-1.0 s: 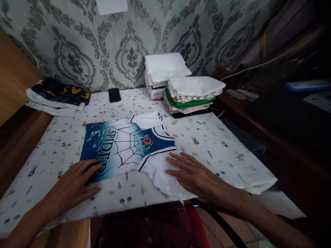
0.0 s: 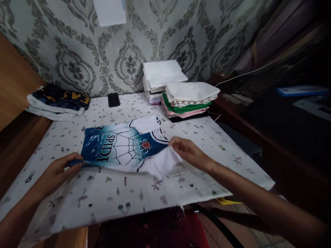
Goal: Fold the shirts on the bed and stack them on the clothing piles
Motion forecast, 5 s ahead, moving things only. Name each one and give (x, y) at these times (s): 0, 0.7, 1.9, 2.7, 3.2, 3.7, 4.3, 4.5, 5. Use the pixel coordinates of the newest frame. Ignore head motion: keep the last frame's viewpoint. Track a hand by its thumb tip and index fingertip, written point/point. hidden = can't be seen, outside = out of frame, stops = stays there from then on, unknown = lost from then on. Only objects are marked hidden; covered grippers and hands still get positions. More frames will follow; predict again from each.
white and teal spider-web shirt: (129, 149) (129, 139) (130, 140) (128, 140) (129, 142) (126, 143) stops
left hand: (85, 163)/(85, 163) (113, 149)/(113, 140) (143, 139)/(139, 135) (139, 144)/(139, 138) (117, 147)/(115, 151) (90, 156)/(88, 158) (94, 152)/(93, 142) (116, 160)/(114, 142) (109, 143)/(104, 129)
right hand: (169, 149)/(169, 151) (166, 139)/(164, 135) (179, 147)/(176, 135) (176, 154)/(170, 147) (137, 151)/(135, 142) (137, 151)/(135, 142) (137, 151)/(134, 143) (137, 151)/(134, 142) (133, 139)/(132, 128)

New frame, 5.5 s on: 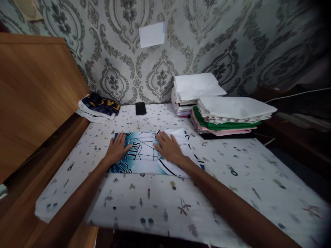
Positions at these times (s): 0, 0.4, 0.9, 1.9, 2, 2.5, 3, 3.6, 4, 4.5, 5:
white and teal spider-web shirt: (152, 152) (151, 152) (151, 153) (167, 153) (168, 152) (167, 152) (166, 151) (165, 152) stops
left hand: (131, 144)/(126, 134) (117, 133)/(118, 130) (118, 135)/(116, 134) (152, 128)/(151, 128) (157, 131)/(155, 131) (155, 134)/(158, 132) (155, 132)/(155, 132) (156, 131)/(155, 131) (150, 134)/(151, 130) (145, 141)/(146, 136) (148, 128)/(145, 130)
right hand: (154, 143)/(155, 134) (149, 144)/(148, 138) (109, 174)/(110, 171) (154, 167)/(159, 169) (159, 168)/(163, 171) (162, 161)/(162, 167) (160, 164)/(160, 159) (167, 164)/(165, 157) (161, 144)/(154, 137) (153, 140)/(152, 132) (153, 141)/(152, 132)

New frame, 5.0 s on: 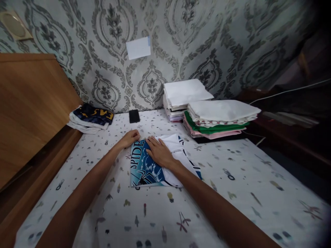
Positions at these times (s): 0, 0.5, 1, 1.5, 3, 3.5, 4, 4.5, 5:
white and teal spider-web shirt: (160, 163) (160, 162) (160, 160) (159, 161) (172, 159) (169, 158) stops
left hand: (141, 136)/(138, 139) (142, 138)/(136, 139) (135, 142)/(134, 142) (133, 195)/(133, 198) (181, 143)/(177, 144) (178, 149)/(172, 139) (180, 157)/(172, 143) (157, 137)/(159, 135) (162, 133)/(162, 135)
right hand: (146, 149)/(145, 140) (146, 150)/(145, 140) (146, 150)/(145, 141) (145, 150)/(144, 140) (180, 134)/(160, 132) unknown

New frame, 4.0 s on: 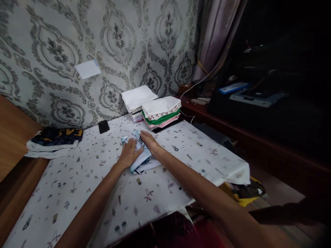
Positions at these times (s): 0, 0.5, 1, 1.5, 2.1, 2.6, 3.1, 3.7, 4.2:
left hand: (142, 148)/(136, 140) (122, 138)/(124, 136) (126, 134)/(128, 136) (123, 141)/(123, 143) (131, 177)/(131, 182) (135, 158)/(134, 160) (132, 167)/(131, 157) (131, 162)/(126, 155) (133, 155)/(132, 152)
right hand: (139, 133)/(137, 131) (128, 143)/(128, 136) (127, 147)/(130, 137) (127, 148)/(130, 139) (125, 149)/(125, 140) (126, 142)/(125, 136) (129, 141)/(128, 137) (138, 137)/(139, 135) (150, 128)/(153, 128)

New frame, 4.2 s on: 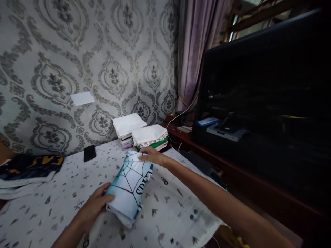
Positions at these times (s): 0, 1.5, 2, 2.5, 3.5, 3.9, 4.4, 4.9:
white and teal spider-web shirt: (130, 186) (153, 131) (150, 132) stops
navy shirt with yellow lettering: (32, 166) (32, 166) (30, 164) (29, 161) (118, 200) (107, 216) (83, 180) (76, 178)
left hand: (116, 193)/(116, 188) (109, 169)/(109, 163) (30, 167)/(38, 163) (24, 151)/(30, 147) (85, 233)/(88, 217) outside (6, 181)/(8, 181) outside
right hand: (137, 159)/(140, 158) (146, 136)/(144, 136) (124, 174)/(121, 172) (128, 188)/(125, 184) (156, 196)/(150, 183) (159, 196)/(153, 197) (126, 139)/(126, 139) (130, 167)/(128, 164)

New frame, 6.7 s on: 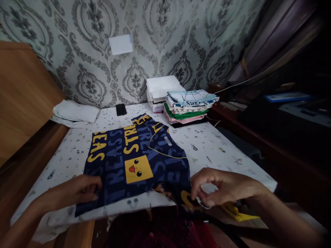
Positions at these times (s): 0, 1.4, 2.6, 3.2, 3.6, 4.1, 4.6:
right hand: (198, 199)/(191, 197) (144, 122)/(143, 119) (145, 119)/(146, 118) (153, 120)/(155, 117) (163, 138)/(158, 137) (167, 139)/(161, 139) (143, 130)/(143, 123)

